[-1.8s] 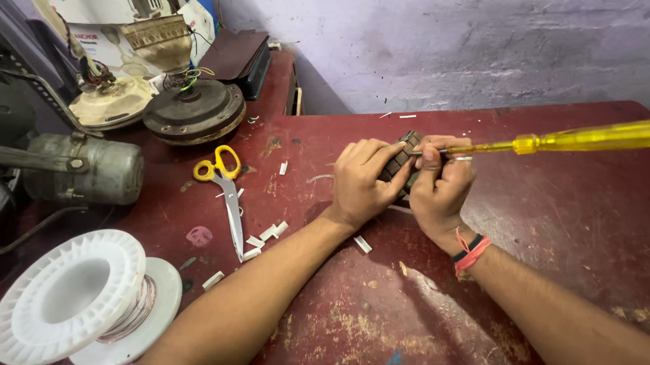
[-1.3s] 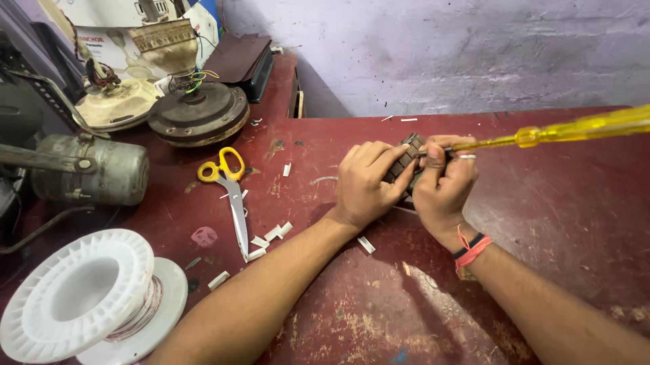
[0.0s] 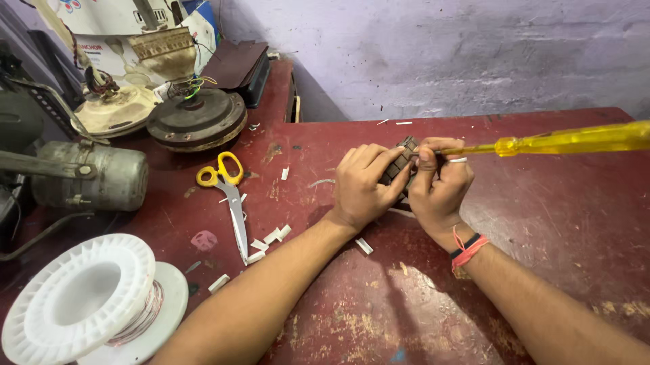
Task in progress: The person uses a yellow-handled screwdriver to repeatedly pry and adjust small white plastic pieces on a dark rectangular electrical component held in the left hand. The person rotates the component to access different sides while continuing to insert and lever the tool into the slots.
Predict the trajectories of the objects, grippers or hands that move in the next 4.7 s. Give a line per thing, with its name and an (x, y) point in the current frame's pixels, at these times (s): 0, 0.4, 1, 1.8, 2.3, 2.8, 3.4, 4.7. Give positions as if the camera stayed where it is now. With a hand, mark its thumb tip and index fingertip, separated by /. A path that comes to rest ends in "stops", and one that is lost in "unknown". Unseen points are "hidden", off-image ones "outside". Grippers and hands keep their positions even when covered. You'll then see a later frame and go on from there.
yellow-handled screwdriver: (507, 147) (503, 147) (510, 143) (511, 135) (516, 129) stops

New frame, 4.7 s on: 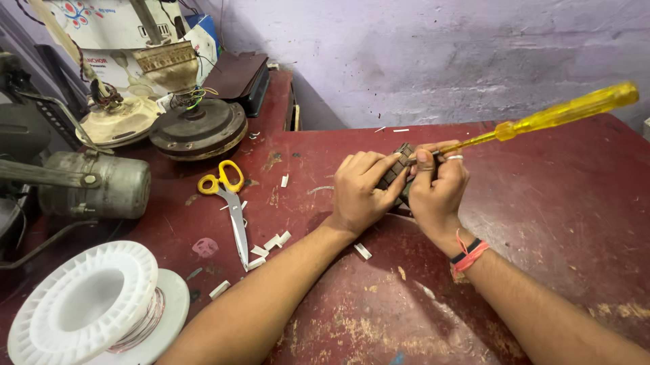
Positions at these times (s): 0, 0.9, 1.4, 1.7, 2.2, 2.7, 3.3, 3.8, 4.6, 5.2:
yellow-handled screwdriver: (506, 131) (509, 129) (506, 126) (505, 128) (506, 126) (507, 124) (502, 122) (496, 118) (501, 120) (489, 117)

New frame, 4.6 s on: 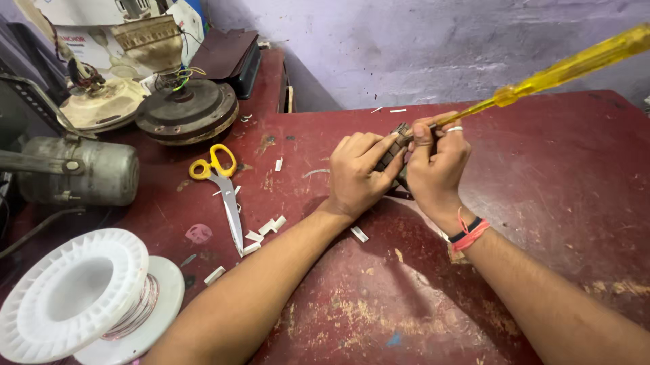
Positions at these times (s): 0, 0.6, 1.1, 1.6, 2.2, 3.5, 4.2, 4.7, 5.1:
yellow-handled screwdriver: (505, 96) (492, 93) (505, 89) (503, 101) (495, 107) (493, 107) (497, 100) (496, 102) (486, 116)

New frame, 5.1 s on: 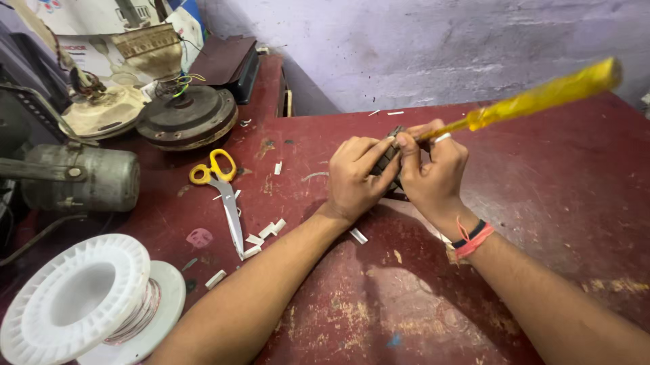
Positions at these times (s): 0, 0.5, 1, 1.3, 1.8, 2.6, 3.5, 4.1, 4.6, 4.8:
yellow-handled screwdriver: (477, 120) (481, 117) (489, 109) (487, 119) (491, 95) (494, 98) (493, 110) (496, 101) (494, 98) (492, 93)

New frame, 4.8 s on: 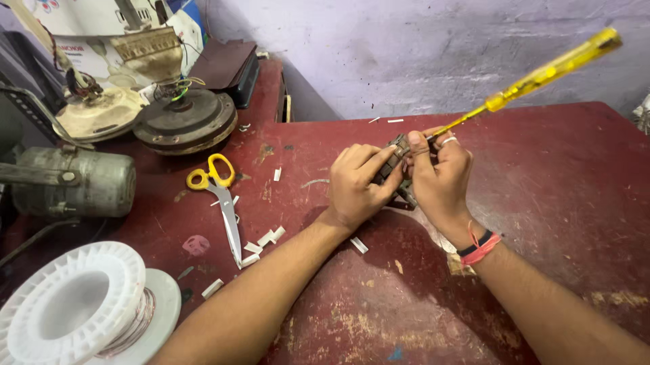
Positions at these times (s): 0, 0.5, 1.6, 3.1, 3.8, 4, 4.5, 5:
yellow-handled screwdriver: (496, 102) (504, 117) (480, 111) (486, 103) (479, 110) (491, 106) (502, 122) (500, 118)

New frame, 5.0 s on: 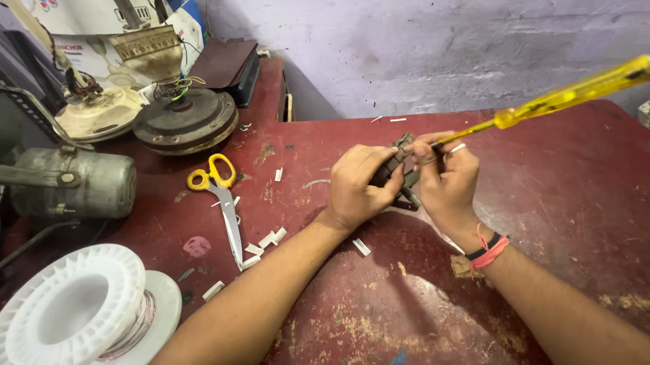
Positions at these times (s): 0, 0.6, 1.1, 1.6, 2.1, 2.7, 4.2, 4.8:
yellow-handled screwdriver: (506, 119) (495, 112) (487, 117) (484, 119) (494, 117) (493, 109) (528, 145) hidden
right hand: (416, 145)/(415, 146) (414, 141)/(416, 146) (409, 143)/(411, 149) (407, 143)/(409, 148) (410, 143)/(412, 147) (413, 140)/(414, 146) (432, 137)/(428, 139) (443, 165)/(433, 164)

